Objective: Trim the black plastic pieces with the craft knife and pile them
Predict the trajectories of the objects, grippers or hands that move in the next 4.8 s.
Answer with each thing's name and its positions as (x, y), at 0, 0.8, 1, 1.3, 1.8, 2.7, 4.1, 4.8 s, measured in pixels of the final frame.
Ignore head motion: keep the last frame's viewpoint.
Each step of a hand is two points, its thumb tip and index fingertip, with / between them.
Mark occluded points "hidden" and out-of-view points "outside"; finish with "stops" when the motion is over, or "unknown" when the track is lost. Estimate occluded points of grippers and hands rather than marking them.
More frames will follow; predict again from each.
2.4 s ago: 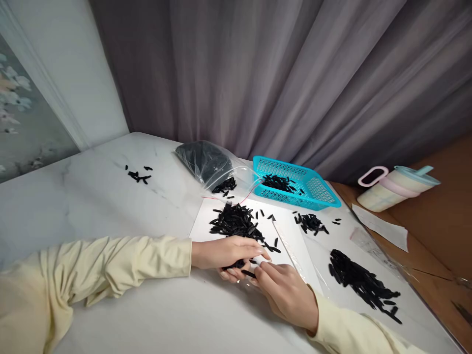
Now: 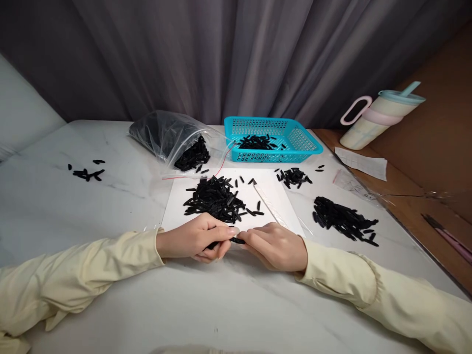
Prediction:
handful of black plastic pieces: (212, 245) (213, 246) (213, 246) (213, 246) (213, 246) (212, 241) (205, 232) (208, 239)
small black plastic piece: (237, 241) (236, 243) (236, 243) (236, 244) (237, 243) (247, 232) hidden hidden
left hand: (239, 232)/(215, 256) (238, 238)/(212, 258) (238, 238)/(212, 258) (239, 232)/(211, 258) (241, 234)/(212, 258) (241, 229)/(218, 249) (236, 206)/(224, 230) (236, 217)/(236, 242)
right hand: (244, 244)/(241, 241) (243, 248)/(244, 247) (244, 250)/(245, 249) (243, 248)/(244, 247) (242, 249)/(245, 247) (252, 236)/(247, 234) (234, 233)/(210, 227) (243, 218)/(244, 216)

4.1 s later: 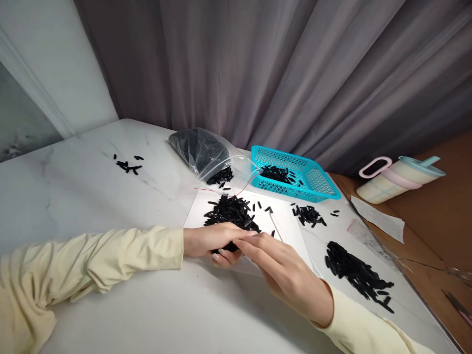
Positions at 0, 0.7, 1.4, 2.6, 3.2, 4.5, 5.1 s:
handful of black plastic pieces: (227, 248) (228, 255) (228, 258) (230, 255) (228, 252) stops
small black plastic piece: hidden (262, 244) (258, 244) (258, 256) (256, 254) (256, 249) (258, 249)
left hand: (261, 231)/(243, 251) (259, 241)/(252, 266) (258, 254)/(232, 260) (257, 248)/(250, 265) (252, 244)/(246, 260) (254, 241)/(247, 254) (254, 245)/(249, 257)
right hand: (258, 256)/(236, 244) (264, 244)/(263, 242) (264, 247)/(258, 247) (261, 248)/(262, 252) (263, 244)/(263, 271) (265, 254)/(265, 256) (265, 254)/(264, 255)

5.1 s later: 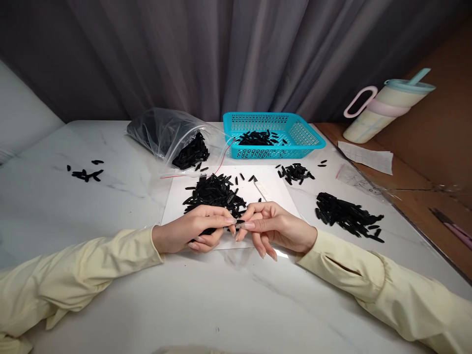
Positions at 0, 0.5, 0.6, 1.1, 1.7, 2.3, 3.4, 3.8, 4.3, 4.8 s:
small black plastic piece: (239, 223) (238, 224) (239, 225) (274, 124) hidden hidden hidden hidden hidden hidden
small black plastic piece: hidden hidden hidden hidden hidden (238, 227) (244, 240) (239, 233) stops
left hand: (235, 220)/(231, 233) (236, 224)/(230, 233) (236, 224)/(231, 233) (227, 195)/(225, 236) (221, 187)/(210, 225) (237, 218)/(235, 246) (242, 233)/(231, 246) (239, 222)/(230, 242) (235, 228)/(229, 244) (235, 229)/(228, 244)
right hand: (247, 226)/(247, 227) (247, 225)/(242, 225) (247, 226)/(243, 224) (277, 133)/(277, 130) (214, 229)/(214, 235) (244, 227)/(235, 220) (251, 242)/(232, 232) (247, 243)/(235, 219) (249, 239)/(238, 216) (250, 235)/(239, 218)

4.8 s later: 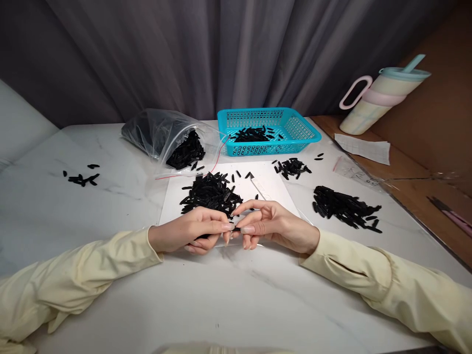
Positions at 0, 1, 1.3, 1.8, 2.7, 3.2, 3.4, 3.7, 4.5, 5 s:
handful of black plastic pieces: (204, 236) (205, 236) (205, 237) (204, 236) (207, 233) (207, 232) (207, 228) (203, 226) (202, 225) (198, 232)
small black plastic piece: (236, 229) (235, 230) (236, 229) (238, 228) (235, 227) (240, 219) (259, 159) (249, 141) hidden hidden
left hand: (231, 226)/(224, 242) (232, 224)/(225, 244) (233, 226)/(225, 243) (231, 227)/(225, 239) (233, 218)/(230, 236) (232, 217)/(233, 227) (231, 211)/(236, 225) (220, 192)/(238, 222) (212, 181)/(210, 226) (234, 216)/(207, 233)
right hand: (246, 232)/(235, 215) (245, 231)/(238, 217) (245, 228)/(238, 214) (243, 223)/(236, 217) (243, 229)/(243, 217) (259, 221)/(243, 217) (272, 181)/(255, 176) (244, 159)/(244, 163) (206, 210)/(209, 217) (248, 210)/(251, 215)

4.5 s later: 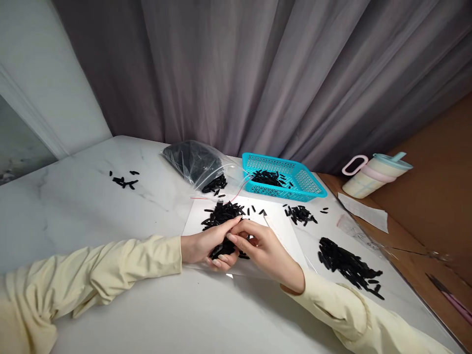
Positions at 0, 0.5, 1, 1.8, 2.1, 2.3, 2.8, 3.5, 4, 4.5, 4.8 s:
handful of black plastic pieces: (224, 248) (222, 253) (225, 254) (224, 259) (223, 259) (223, 260) (227, 253) stops
small black plastic piece: hidden (263, 247) (256, 249) (255, 254) (260, 242) (261, 244) (252, 246) (251, 250) stops
left hand: (239, 211)/(230, 250) (255, 246)/(228, 256) (253, 251)/(234, 255) (255, 250)/(249, 256) (257, 255)/(248, 255) (256, 255)/(248, 256) (251, 240)/(245, 255) (249, 241)/(242, 255) (250, 244)/(243, 257) stops
right hand: (232, 235)/(232, 241) (265, 244)/(267, 249) (258, 255)/(260, 250) (255, 259)/(250, 246) (260, 245)/(259, 242) (262, 243)/(265, 249) (260, 250)/(254, 246) (258, 251)/(258, 253) stops

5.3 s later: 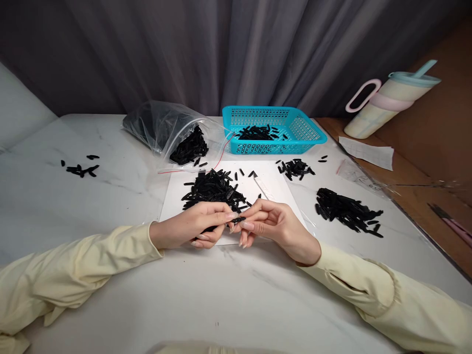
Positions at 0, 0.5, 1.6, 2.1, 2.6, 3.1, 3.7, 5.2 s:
handful of black plastic pieces: (209, 229) (209, 230) (208, 229) (209, 229) (209, 228) (209, 227) (209, 228) (213, 218)
right hand: (243, 223)/(245, 221) (243, 225)/(242, 221) (246, 222)/(243, 224) (246, 222)/(243, 223) (246, 222)/(246, 222) (246, 223)/(245, 221) (245, 225)/(245, 214) (246, 224)/(237, 207)

